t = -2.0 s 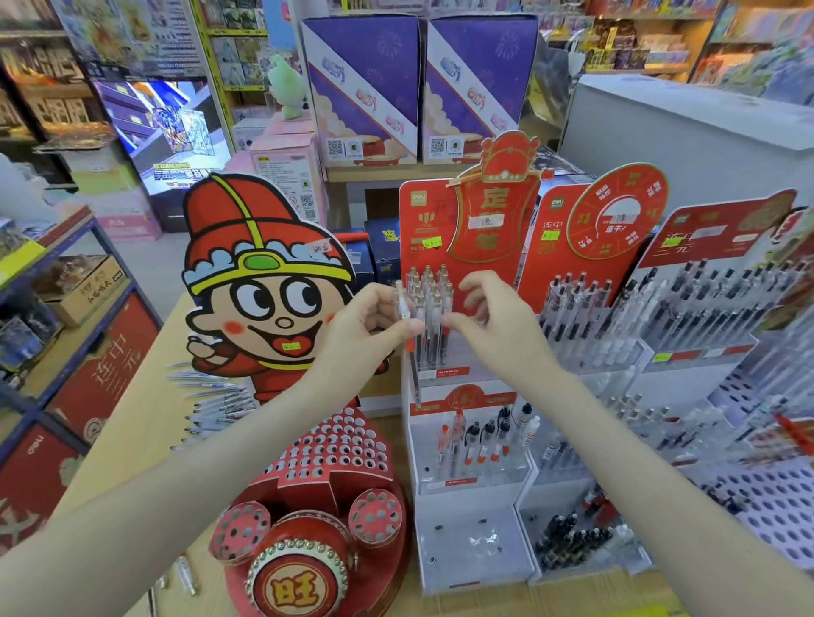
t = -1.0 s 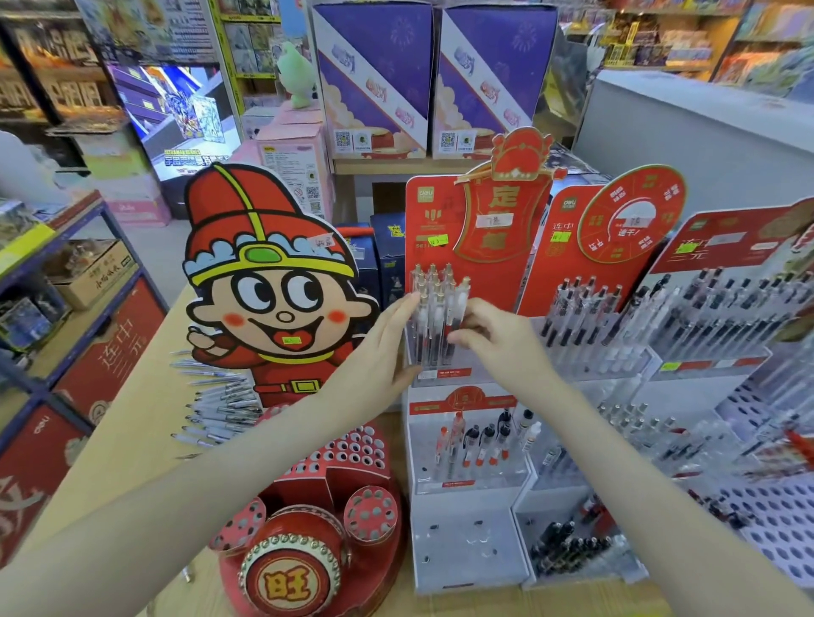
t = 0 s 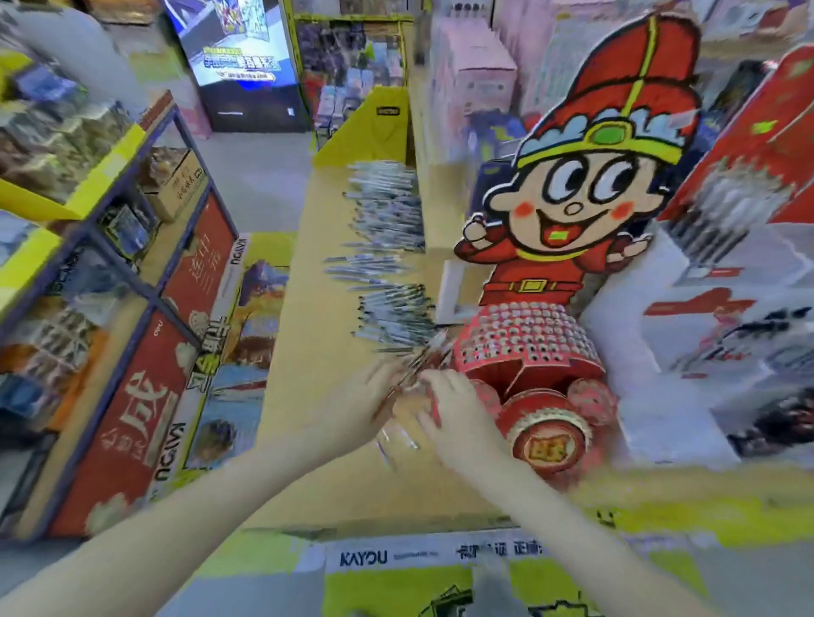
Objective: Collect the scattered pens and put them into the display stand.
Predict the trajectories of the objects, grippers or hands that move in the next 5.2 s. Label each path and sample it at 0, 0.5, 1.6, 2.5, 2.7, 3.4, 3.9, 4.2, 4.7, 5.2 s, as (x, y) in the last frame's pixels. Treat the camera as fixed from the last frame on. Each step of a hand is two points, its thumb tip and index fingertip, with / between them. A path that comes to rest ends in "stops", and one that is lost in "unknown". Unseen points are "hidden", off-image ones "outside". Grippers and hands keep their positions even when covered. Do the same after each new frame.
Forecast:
bunch of clear pens with red labels: (417, 366) (417, 366) (413, 358) (404, 361) (408, 352) (419, 351) (410, 352) (385, 344) (342, 326) (358, 328)
small bunch of clear pens: hidden hidden hidden hidden hidden hidden (379, 405) (385, 413) (377, 399) (395, 361)

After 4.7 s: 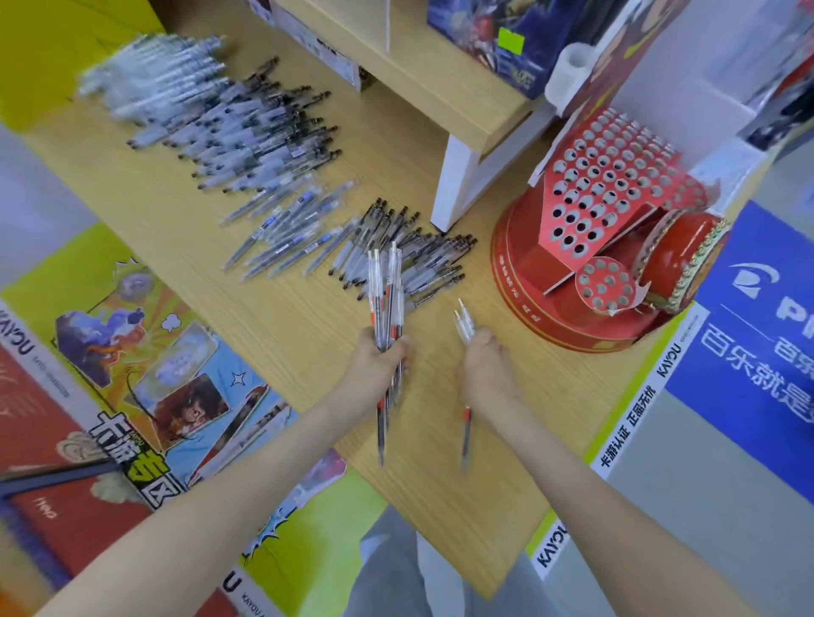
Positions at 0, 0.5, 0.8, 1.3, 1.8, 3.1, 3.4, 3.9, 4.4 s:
bunch of clear pens with red labels: (387, 331) (419, 317) (461, 330) (502, 349) (491, 348) (417, 339) (400, 335) (365, 323) (404, 326)
small bunch of clear pens: (467, 363) (497, 317) (528, 318) hidden hidden hidden hidden hidden hidden
clear gel pen with red label: hidden hidden hidden hidden hidden hidden hidden (431, 347) (480, 353)
left hand: (406, 334)/(397, 337) (441, 322)/(431, 322) (493, 344)/(481, 325) (522, 372)/(494, 333) (510, 377)/(480, 336) (451, 331)/(449, 320) (429, 314)/(434, 312) (389, 307)/(391, 306) (430, 309)/(432, 305)
right hand: (484, 362)/(478, 339) (470, 306)/(476, 306) (501, 294)/(498, 300) (495, 331)/(497, 309) (470, 339)/(470, 333) (399, 358)/(405, 292) (377, 343)/(407, 264) (424, 357)/(413, 358) (472, 372)/(465, 352)

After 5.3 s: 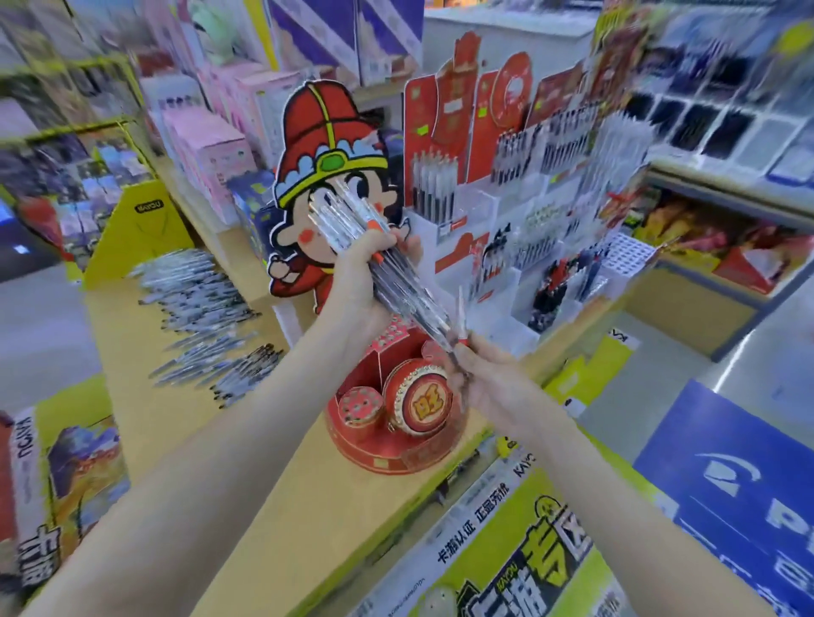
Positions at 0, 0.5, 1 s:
bunch of clear pens with red labels: (353, 285) (450, 206) (426, 171)
clear gel pen with red label: (462, 336) (509, 200) (486, 148)
right hand: (451, 349)/(444, 342) (497, 209)/(495, 206) (481, 156)/(471, 161)

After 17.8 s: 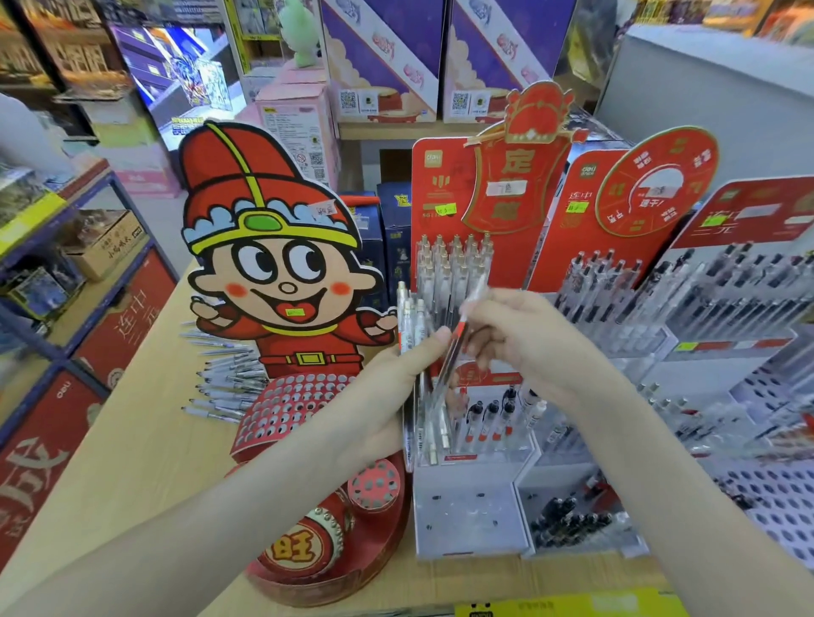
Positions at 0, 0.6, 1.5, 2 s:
bunch of clear pens with red labels: (420, 371) (415, 330) (427, 331) (437, 338)
clear gel pen with red label: (459, 333) (515, 268) hidden hidden
left hand: (451, 334)/(459, 351) (437, 325)/(440, 314) (455, 340)/(456, 326) (465, 359)/(464, 336)
right hand: (460, 311)/(457, 324) (520, 257)/(522, 254) (485, 276)/(508, 277) (458, 292)/(458, 295)

